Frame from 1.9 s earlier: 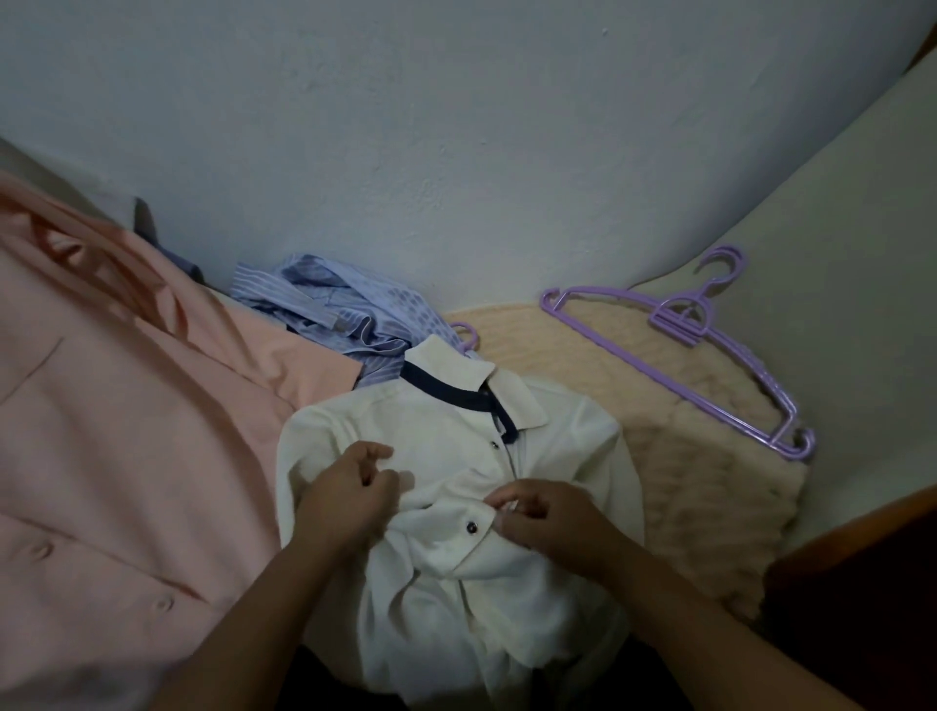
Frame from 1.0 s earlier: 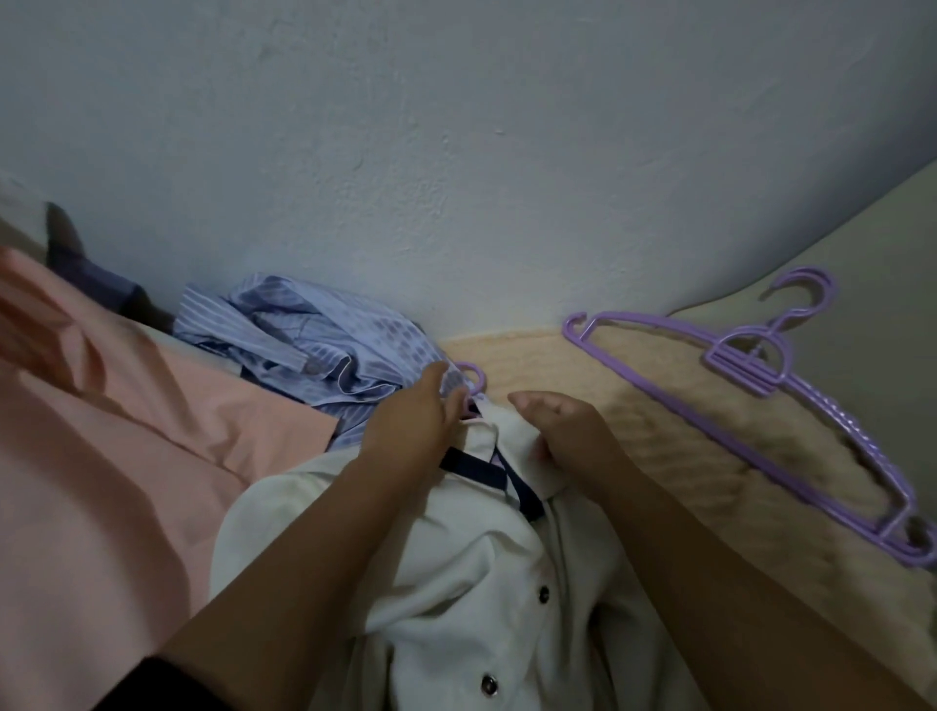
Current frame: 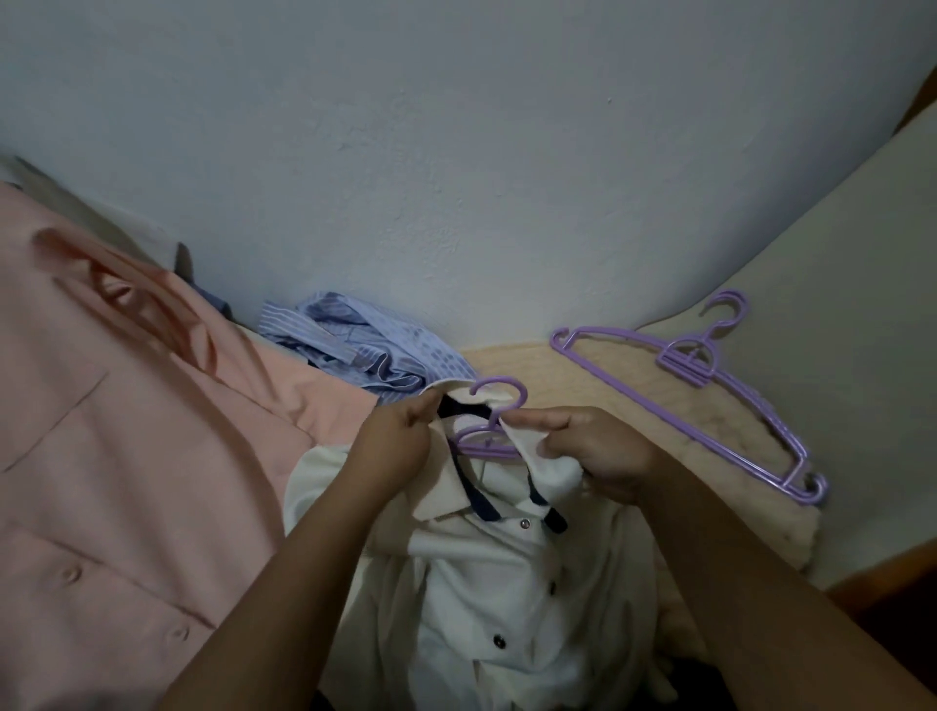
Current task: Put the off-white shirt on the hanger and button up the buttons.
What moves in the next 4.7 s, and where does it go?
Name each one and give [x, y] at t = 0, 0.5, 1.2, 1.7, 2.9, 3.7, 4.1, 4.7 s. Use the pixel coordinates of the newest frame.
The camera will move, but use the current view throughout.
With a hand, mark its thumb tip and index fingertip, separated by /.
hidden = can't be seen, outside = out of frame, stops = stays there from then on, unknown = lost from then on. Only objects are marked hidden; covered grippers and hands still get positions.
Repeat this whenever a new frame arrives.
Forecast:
off-white shirt with navy trim: [490, 586] [499, 591] [477, 592] [476, 596] [435, 232] [411, 227] [375, 219] [344, 182]
left hand: [414, 420]/[442, 388] [434, 438]/[470, 411] [431, 425]/[437, 409] [492, 445]/[482, 392] unknown
right hand: [539, 452]/[501, 421] [581, 439]/[556, 416] [540, 444]/[535, 424] [544, 433]/[539, 422] unknown

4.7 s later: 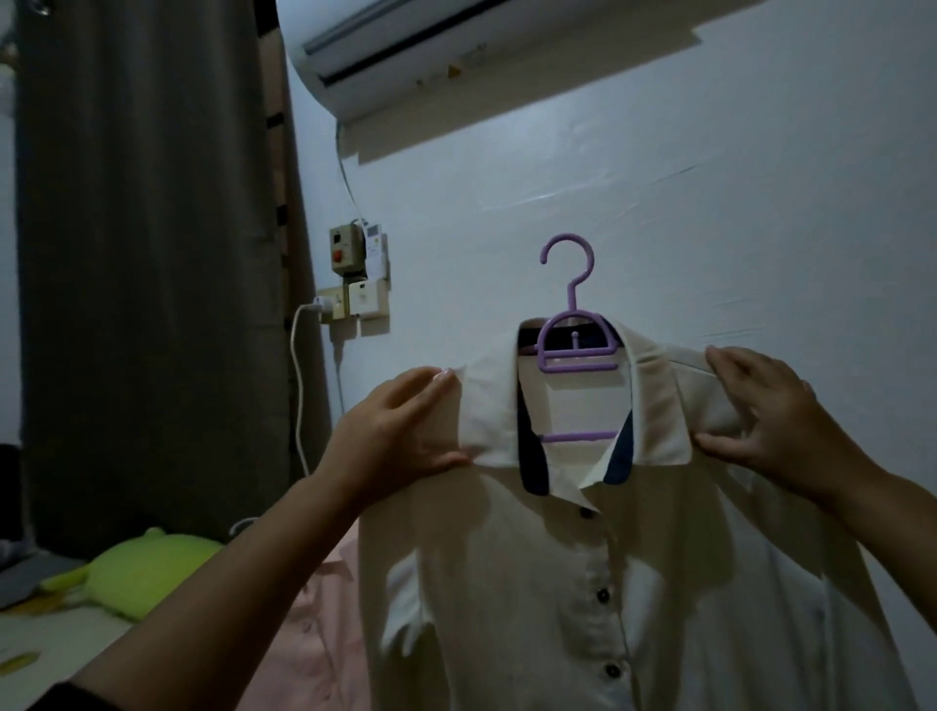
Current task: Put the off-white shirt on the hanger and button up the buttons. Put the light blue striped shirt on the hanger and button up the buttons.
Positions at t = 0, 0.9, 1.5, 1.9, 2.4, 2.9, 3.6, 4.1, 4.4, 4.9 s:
off-white shirt with navy trim: [600, 564] [456, 577] [356, 669] [361, 690] [367, 706] stops
purple plastic hanger: [575, 349] [417, 382] [254, 540] [253, 537] [253, 537] [253, 537] hidden hidden hidden hidden
left hand: [469, 457]/[451, 372] [355, 468]/[325, 407] [249, 557]/[212, 540] [306, 571]/[282, 541] [439, 627]/[419, 581] outside/[554, 655] outside outside outside outside
right hand: [696, 442]/[705, 355] [505, 478]/[537, 429] [333, 564]/[366, 517] [344, 587]/[375, 539] [462, 648]/[490, 597] outside/[647, 685] outside outside outside outside

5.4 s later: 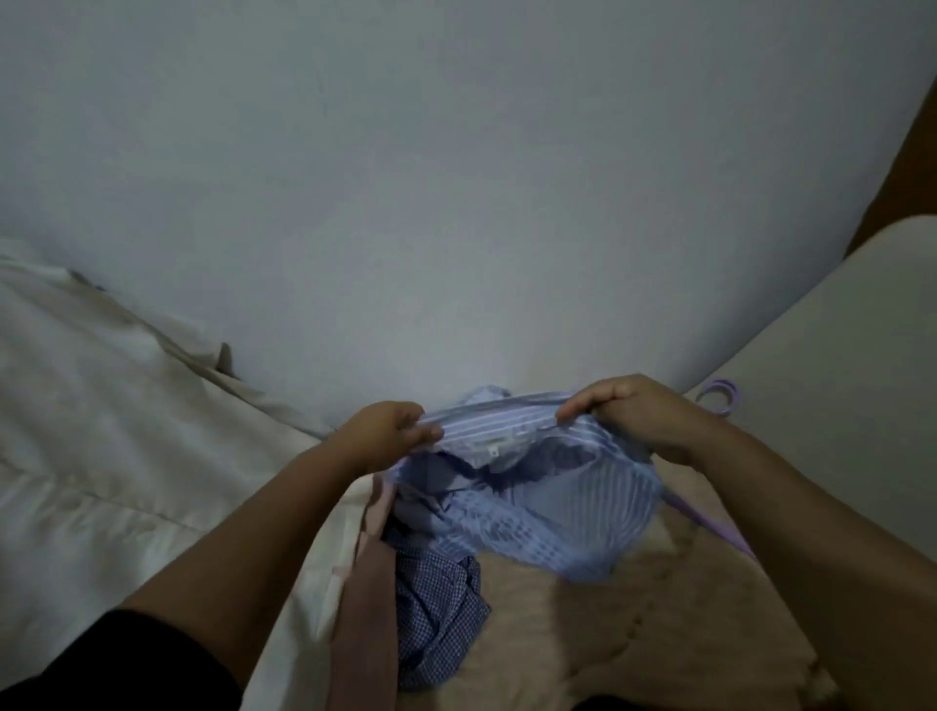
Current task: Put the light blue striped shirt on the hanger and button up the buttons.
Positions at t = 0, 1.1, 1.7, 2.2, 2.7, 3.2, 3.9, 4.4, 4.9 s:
light blue striped shirt: [527, 484] hidden [583, 593] [533, 563] [539, 621] [552, 627] [552, 627] [555, 679] [557, 696]
purple plastic hanger: [706, 516] [706, 516] [706, 516] [706, 516] [706, 516] [690, 448] [659, 424] [591, 495] [593, 502]

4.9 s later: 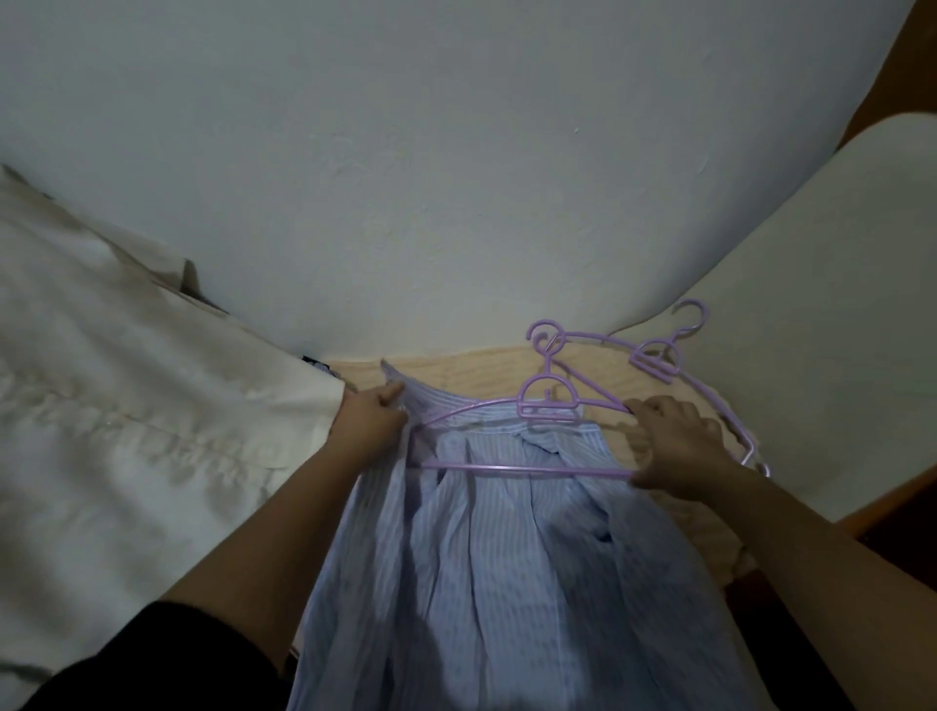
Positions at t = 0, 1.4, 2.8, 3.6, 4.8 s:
light blue striped shirt: [505, 572] [487, 536] [475, 538] [469, 546] [476, 548]
purple plastic hanger: [549, 408] [476, 432] [461, 415] stops
left hand: [396, 412]/[398, 380] [473, 484]/[475, 402] [461, 470]/[446, 451] [435, 447]/[435, 431] [467, 459]/[458, 436]
right hand: [624, 473]/[626, 393] [554, 438]/[555, 426] [505, 460]/[501, 434] [481, 451]/[493, 439] [476, 439]/[505, 431]

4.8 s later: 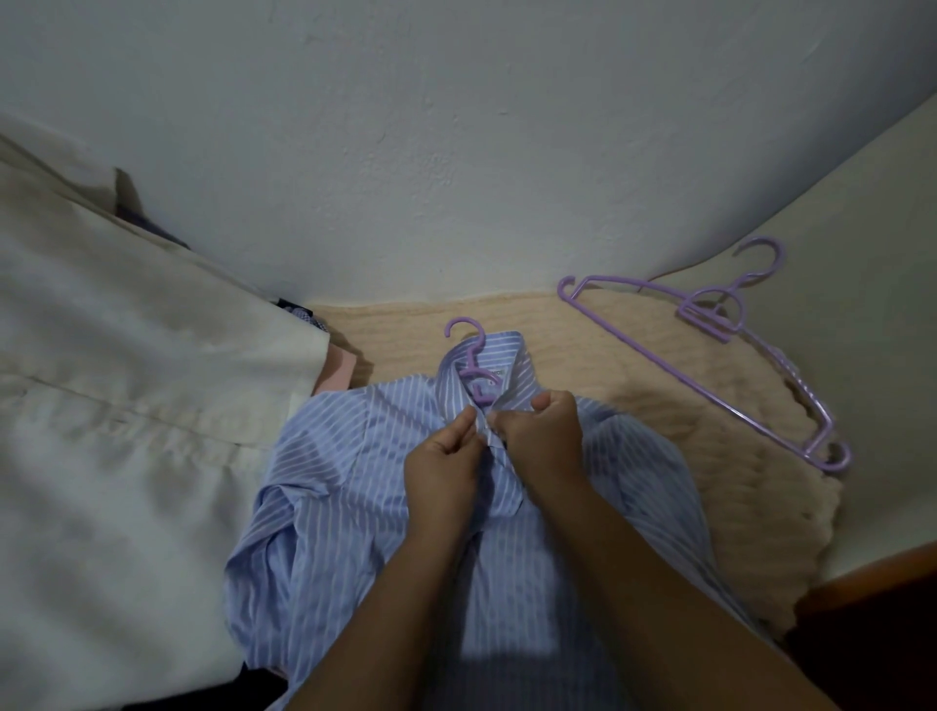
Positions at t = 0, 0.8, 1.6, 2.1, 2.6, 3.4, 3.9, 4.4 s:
left hand: [480, 434]/[469, 404] [469, 421]/[481, 407] [480, 436]/[421, 406] [477, 438]/[447, 466] [470, 452]/[477, 433] [480, 445]/[467, 412] [460, 453]/[475, 421] [488, 445]/[460, 403]
right hand: [492, 410]/[529, 400] [490, 431]/[512, 414] [492, 430]/[504, 418] [482, 432]/[488, 428] [487, 433]/[490, 429] [489, 435]/[489, 435] [482, 455]/[485, 438] [500, 430]/[490, 430]

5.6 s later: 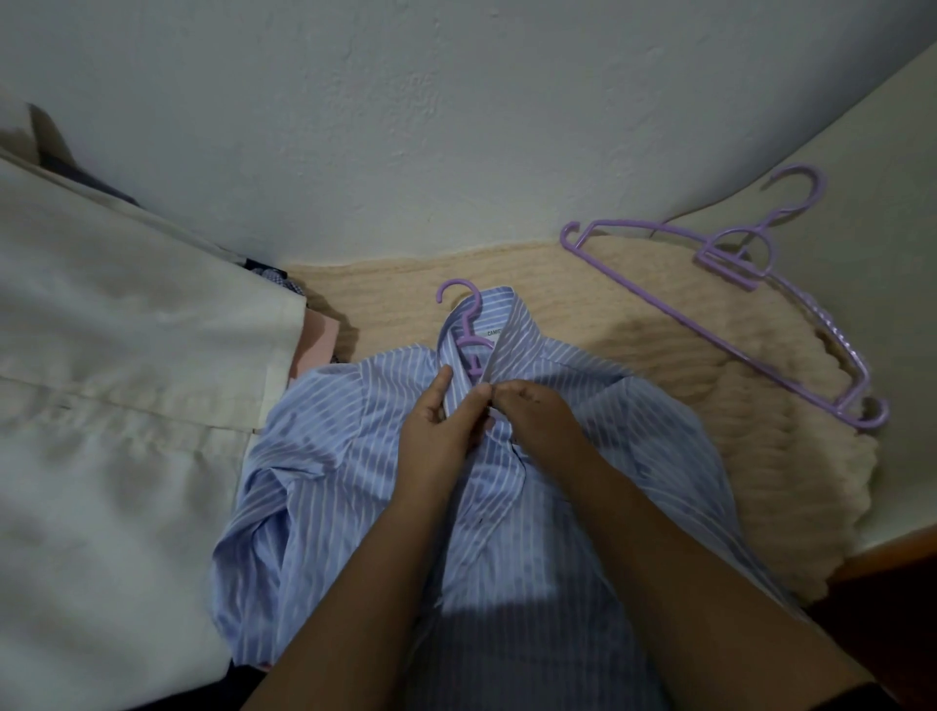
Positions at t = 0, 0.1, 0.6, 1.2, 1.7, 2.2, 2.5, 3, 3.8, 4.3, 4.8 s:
light blue striped shirt: [483, 528] [484, 527] [487, 533] [483, 537] [485, 527] [486, 504] [494, 515] [509, 561] [492, 532] [492, 543] [493, 546]
left hand: [484, 392]/[446, 361] [487, 403]/[446, 364] [478, 413]/[440, 370] [455, 385]/[451, 373] [482, 416]/[436, 361] [478, 357]/[419, 318] [490, 437]/[441, 373] [473, 497]/[428, 418] [475, 443]/[428, 391] [479, 448]/[437, 389] [482, 458]/[447, 390]
right hand: [491, 392]/[483, 415] [487, 396]/[479, 401] [498, 406]/[497, 410] [487, 416]/[487, 408] [502, 402]/[485, 417] [516, 338]/[506, 319] [566, 413]/[563, 378] [553, 524]/[554, 488] [513, 428]/[518, 407] [519, 433]/[538, 422] [515, 442]/[535, 426]

